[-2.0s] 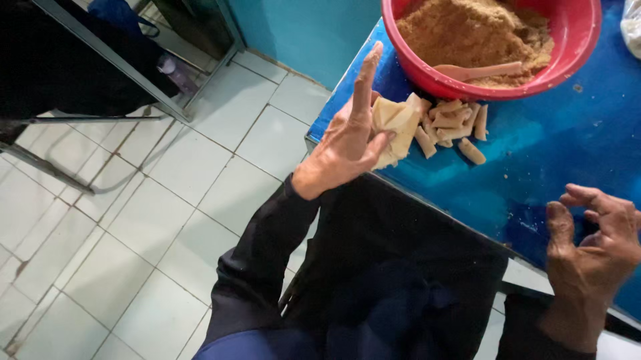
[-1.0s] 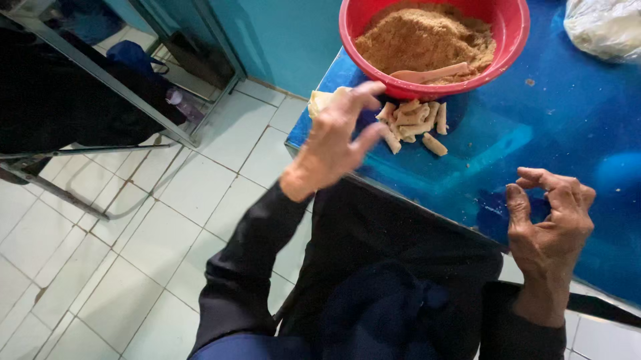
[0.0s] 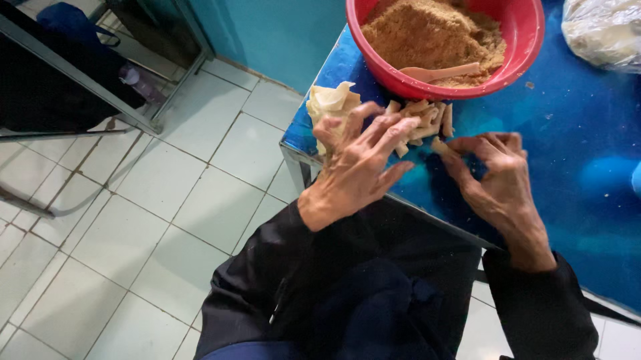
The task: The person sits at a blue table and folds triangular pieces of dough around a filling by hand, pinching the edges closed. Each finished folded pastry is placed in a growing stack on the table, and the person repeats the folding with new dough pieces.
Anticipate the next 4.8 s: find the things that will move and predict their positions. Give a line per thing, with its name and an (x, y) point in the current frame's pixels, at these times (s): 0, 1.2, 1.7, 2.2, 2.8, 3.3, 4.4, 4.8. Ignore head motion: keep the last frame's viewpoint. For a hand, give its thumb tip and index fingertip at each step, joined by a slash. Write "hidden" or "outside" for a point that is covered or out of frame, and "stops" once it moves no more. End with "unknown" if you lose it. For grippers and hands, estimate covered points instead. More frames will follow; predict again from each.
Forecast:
bunch of small rolled pastries: (425, 122) (408, 134) (501, 104) (399, 259) (383, 256) (385, 252) (345, 160) (331, 128)
left hand: (410, 169)/(413, 120) (375, 158)/(368, 115) (381, 228)/(381, 205) (361, 217)/(362, 206) (362, 236)/(362, 219) (365, 230)/(363, 220) (362, 173)/(358, 173) (359, 189)/(356, 188)
right hand: (443, 159)/(451, 147) (396, 137)/(406, 114) (527, 80)/(503, 78) (414, 227)/(377, 237) (394, 229)/(367, 231) (392, 227)/(370, 227) (353, 88)/(335, 95) (322, 68)/(307, 78)

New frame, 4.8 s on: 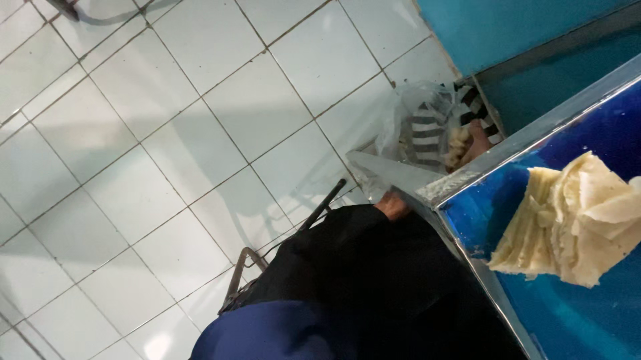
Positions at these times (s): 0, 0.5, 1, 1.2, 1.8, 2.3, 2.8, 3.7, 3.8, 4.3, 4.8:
left hand: (423, 199)/(419, 194) (411, 204)/(411, 200) (408, 204)/(405, 189) (403, 210)/(406, 198) outside outside outside outside outside outside outside
right hand: (531, 64)/(483, 56) (557, 50)/(499, 43) (567, 173)/(514, 145) (546, 229)/(503, 200) outside outside outside outside outside outside outside

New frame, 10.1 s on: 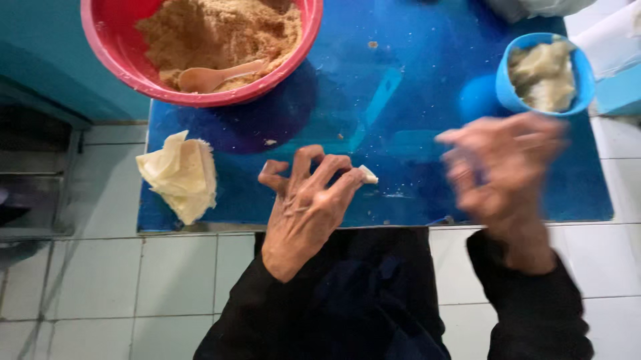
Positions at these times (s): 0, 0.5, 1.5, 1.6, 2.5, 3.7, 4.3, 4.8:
single small rolled pastry: (368, 176) (368, 175) (369, 180) (370, 179) (370, 185) (370, 178) (361, 156) hidden
left hand: (353, 188)/(363, 179) (354, 186)/(369, 173) (355, 187)/(365, 179) (355, 188)/(362, 181) (356, 192)/(362, 186) (349, 185)/(362, 174) (328, 180)/(351, 128) (360, 269)/(369, 258)
right hand: (455, 159)/(449, 147) (524, 124)/(536, 121) (408, 189)/(398, 177) (392, 188)/(384, 175) (387, 179)/(367, 179) (381, 181)/(383, 177) (372, 164)/(368, 144) (384, 259)/(385, 250)

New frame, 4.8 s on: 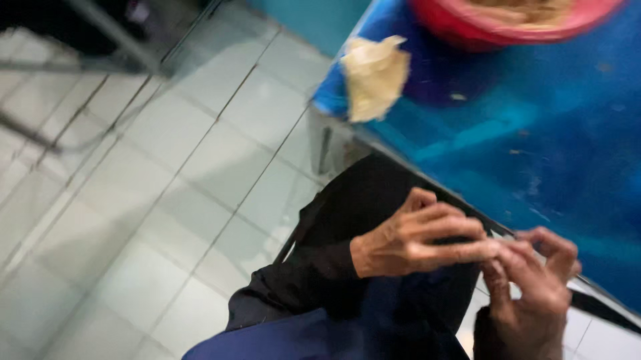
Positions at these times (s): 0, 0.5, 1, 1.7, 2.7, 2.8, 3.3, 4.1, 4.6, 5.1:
large stack of triangular dough wrappers: (376, 77) (376, 77) (376, 77) (376, 77) (367, 81) (370, 77) (369, 90) stops
small stack of triangular dough wrappers: hidden hidden hidden hidden (394, 58) (405, 46) (533, 172) (432, 261) (446, 255) (450, 147)
single thin dough wrapper: hidden hidden hidden hidden hidden hidden hidden (463, 268) (543, 318) (529, 294)
left hand: (458, 251)/(488, 245) (370, 141)/(373, 140) (371, 143)/(365, 134) (365, 105)/(331, 46) (374, 106)/(328, 13) (371, 107)/(328, 13) (380, 116)/(339, 33) (433, 257)/(451, 239) (455, 253)/(469, 224) (509, 219)/(533, 157)
right hand: (480, 257)/(484, 251) (503, 213)/(523, 198) (503, 211)/(528, 197) (499, 201)/(512, 187) (398, 73)/(392, 47) (410, 53)/(408, 38) (562, 177)/(543, 163) (463, 293)/(479, 285) (549, 328)/(569, 331) (540, 302)/(572, 279)

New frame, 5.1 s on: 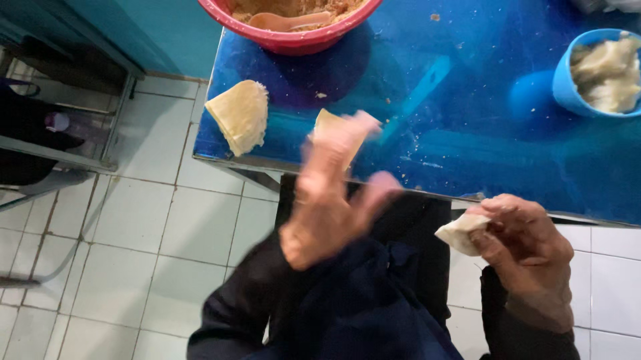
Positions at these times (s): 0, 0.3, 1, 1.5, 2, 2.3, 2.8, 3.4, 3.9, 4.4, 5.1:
single thin dough wrapper: (463, 233) (446, 249) (424, 255) (431, 278) (425, 283) (417, 272) (422, 284) (427, 302) (429, 299) (434, 292) (426, 279)
left hand: (391, 180)/(365, 124) (438, 255)/(452, 235) (406, 249)/(411, 245) (415, 282)/(411, 259) (424, 290)/(428, 262) (416, 271)/(414, 260) (415, 286)/(413, 274) (416, 320)/(420, 322) (422, 302)/(428, 294) (417, 283)/(420, 278) (401, 270)/(418, 264)
right hand: (475, 235)/(489, 204) (455, 257)/(484, 213) (434, 265)/(442, 234) (446, 288)/(459, 261) (449, 290)/(452, 264) (427, 291)/(447, 255) (425, 283)/(443, 265) (440, 306)/(469, 306) (439, 309)/(449, 301) (455, 304)/(461, 292) (442, 286)/(460, 275)

